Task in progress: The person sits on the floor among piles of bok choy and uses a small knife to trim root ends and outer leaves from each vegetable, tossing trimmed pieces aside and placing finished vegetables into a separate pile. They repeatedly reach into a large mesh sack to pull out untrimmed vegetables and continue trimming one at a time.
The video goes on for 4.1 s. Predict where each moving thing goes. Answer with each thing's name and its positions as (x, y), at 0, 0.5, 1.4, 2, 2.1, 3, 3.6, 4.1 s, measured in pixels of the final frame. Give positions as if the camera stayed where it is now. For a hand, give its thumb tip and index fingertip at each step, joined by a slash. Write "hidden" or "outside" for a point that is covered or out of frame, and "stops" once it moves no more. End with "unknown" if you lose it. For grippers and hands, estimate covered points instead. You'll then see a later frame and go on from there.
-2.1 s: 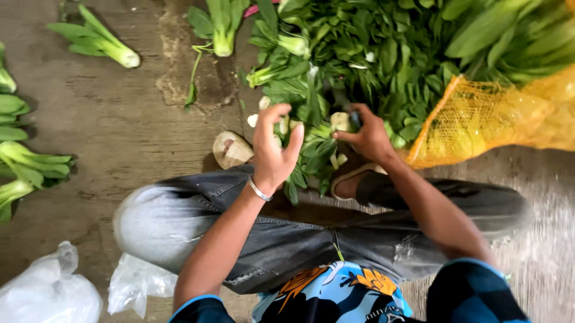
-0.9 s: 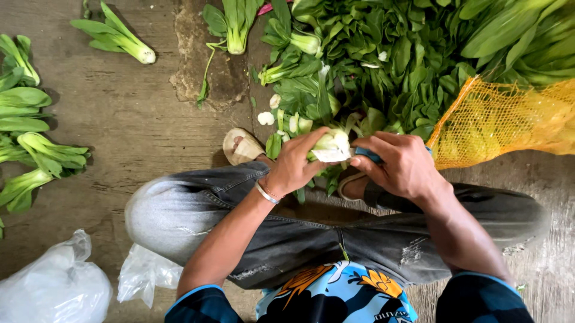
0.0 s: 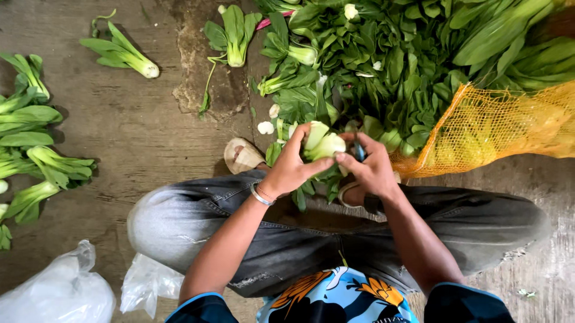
small knife with blue handle: (358, 150) (352, 147) (357, 127) (339, 156) (342, 158) (367, 154) (252, 153) (412, 155)
small bok choy: (323, 149) (323, 159) (315, 154) (320, 162) (321, 161) (333, 163) (82, 140) hidden
left hand: (333, 162)/(322, 126) (327, 158)/(321, 151) (314, 146)/(330, 135) (325, 165)/(332, 146) (324, 165)/(331, 146) (344, 163)/(343, 163) (322, 222)/(323, 196) (325, 217)/(322, 197)
right hand: (336, 156)/(339, 140) (331, 155)/(336, 136) (353, 139)/(353, 119) (340, 164)/(342, 144) (340, 166)/(341, 145) (358, 160)/(353, 152) (251, 166)/(241, 140) (372, 154)/(372, 150)

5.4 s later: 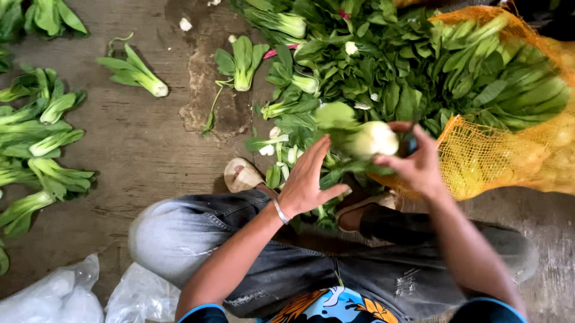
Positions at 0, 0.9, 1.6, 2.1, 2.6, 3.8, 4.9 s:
small knife with blue handle: (411, 136) (324, 187) (321, 187) (356, 145) (369, 154) (266, 139) (372, 148)
leafy bok choy: (361, 139) (302, 167) (304, 170) (308, 195) (289, 192) hidden hidden
bok choy leaf with long white stalk: hidden hidden hidden (341, 113) (363, 87) stops
left hand: (346, 188)/(328, 140) (325, 180)/(292, 148) (319, 178)/(292, 156) (327, 195)/(298, 178) (247, 140)/(286, 134) (324, 212)/(316, 206) (323, 174)/(320, 165)
right hand: (375, 157)/(388, 126) (332, 200)/(341, 183) (333, 202)/(335, 188) (355, 154)/(360, 146) (365, 156)/(353, 151) (246, 143)/(241, 136) (365, 150)/(381, 125)

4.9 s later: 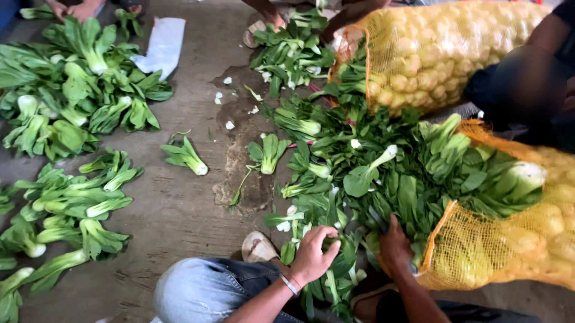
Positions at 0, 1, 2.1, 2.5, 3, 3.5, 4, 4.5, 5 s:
small knife with blue handle: (385, 228) (354, 250) (347, 259) (351, 266) (357, 276) (398, 245) (360, 255) (396, 231) (385, 242)
plump bok choy: hidden (338, 250) (327, 245) (333, 253) (334, 261) (334, 268) (332, 259) (368, 249) (343, 262)
left hand: (338, 244)/(334, 236) (324, 234)/(354, 257) (337, 262)/(323, 220) (336, 271)/(333, 232) (332, 279)/(337, 242) (337, 293)/(340, 245) (342, 266)/(334, 222) (361, 269)/(338, 221) (352, 255)/(357, 260)
right hand: (378, 229)/(391, 207) (350, 268)/(345, 250) (352, 274)/(354, 252) (359, 278)/(364, 261) (366, 287)/(369, 269) (403, 251)/(411, 242) (344, 266)/(341, 241) (377, 230)/(386, 216) (362, 241)/(354, 244)

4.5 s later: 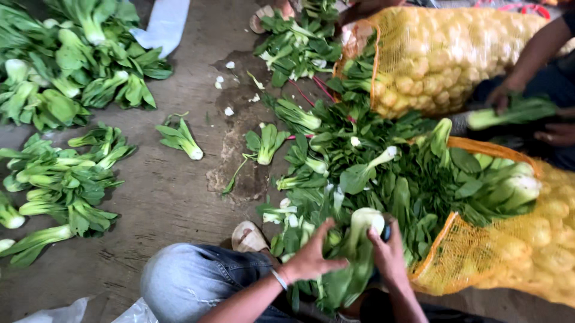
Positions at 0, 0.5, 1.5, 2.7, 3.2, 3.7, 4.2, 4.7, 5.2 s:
small knife with blue handle: (387, 231) (375, 241) (354, 258) hidden (410, 254) (392, 256) (419, 206) (349, 216) (332, 238)
plump bok choy: (358, 247) (331, 257) hidden hidden hidden hidden hidden hidden hidden
round-based bok choy: hidden hidden hidden hidden hidden hidden (403, 216) (316, 224) (314, 225)
left hand: (349, 266)/(330, 217) (340, 251)/(345, 257) (237, 176)/(241, 175) (286, 192)/(283, 187) (293, 198)/(287, 189) (297, 205)/(290, 190) (313, 221)/(306, 197) (325, 245)/(311, 201) (321, 248)/(313, 204)
right hand: (368, 228)/(378, 216) (352, 239)/(343, 240) (352, 260)/(351, 248) (385, 242)/(388, 237) (375, 249)/(373, 240) (382, 253)/(379, 245) (395, 221)/(412, 195) (337, 221)/(335, 209) (339, 251)/(349, 235)

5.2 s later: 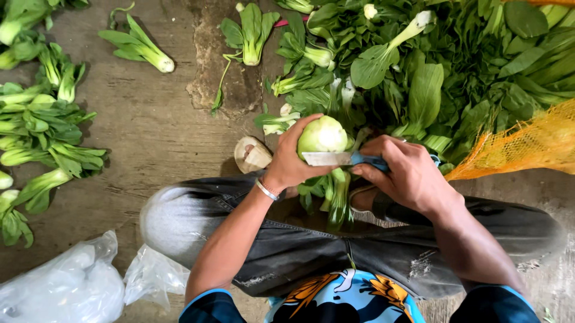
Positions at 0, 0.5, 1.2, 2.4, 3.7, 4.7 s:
small knife with blue handle: (349, 159) (338, 161) (357, 149) (390, 112) (343, 170) (379, 161)
round-based bok choy: (323, 142) (320, 144) (321, 156) (326, 138) hidden hidden
left hand: (334, 167)/(321, 116) (334, 174)/(319, 118) (331, 174)/(319, 127) (344, 150)/(334, 121) (229, 59)/(235, 63) (351, 154)/(340, 117)
right hand: (357, 173)/(369, 153) (349, 175)/(360, 156) (357, 162)/(368, 147) (365, 125)/(365, 117) (339, 190)/(338, 176) (354, 164)/(365, 135)

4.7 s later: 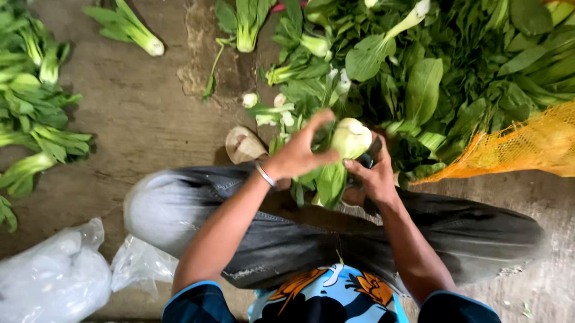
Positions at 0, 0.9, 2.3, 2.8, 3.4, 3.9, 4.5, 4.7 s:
small knife with blue handle: (368, 160) (338, 154) hidden (369, 153) (443, 114) (452, 160) (382, 162) (344, 176)
medium bok choy: (345, 151) (321, 143) outside hidden hidden hidden hidden hidden
large bok choy: hidden hidden hidden (411, 114) (426, 108) (384, 109) (295, 115) (310, 133)
left hand: (339, 153)/(331, 113) (336, 161)/(319, 129) outside (170, 69)/(172, 66) (292, 107)/(285, 98) (348, 169)/(307, 103) (317, 138)/(282, 84) (325, 157)/(304, 98)
right hand: (343, 163)/(355, 133) (338, 168)/(354, 153) (338, 179)/(340, 177) (377, 149)/(379, 148) (425, 115)/(438, 112) (447, 130)/(447, 124) (392, 162)/(385, 156) (354, 190)/(370, 169)

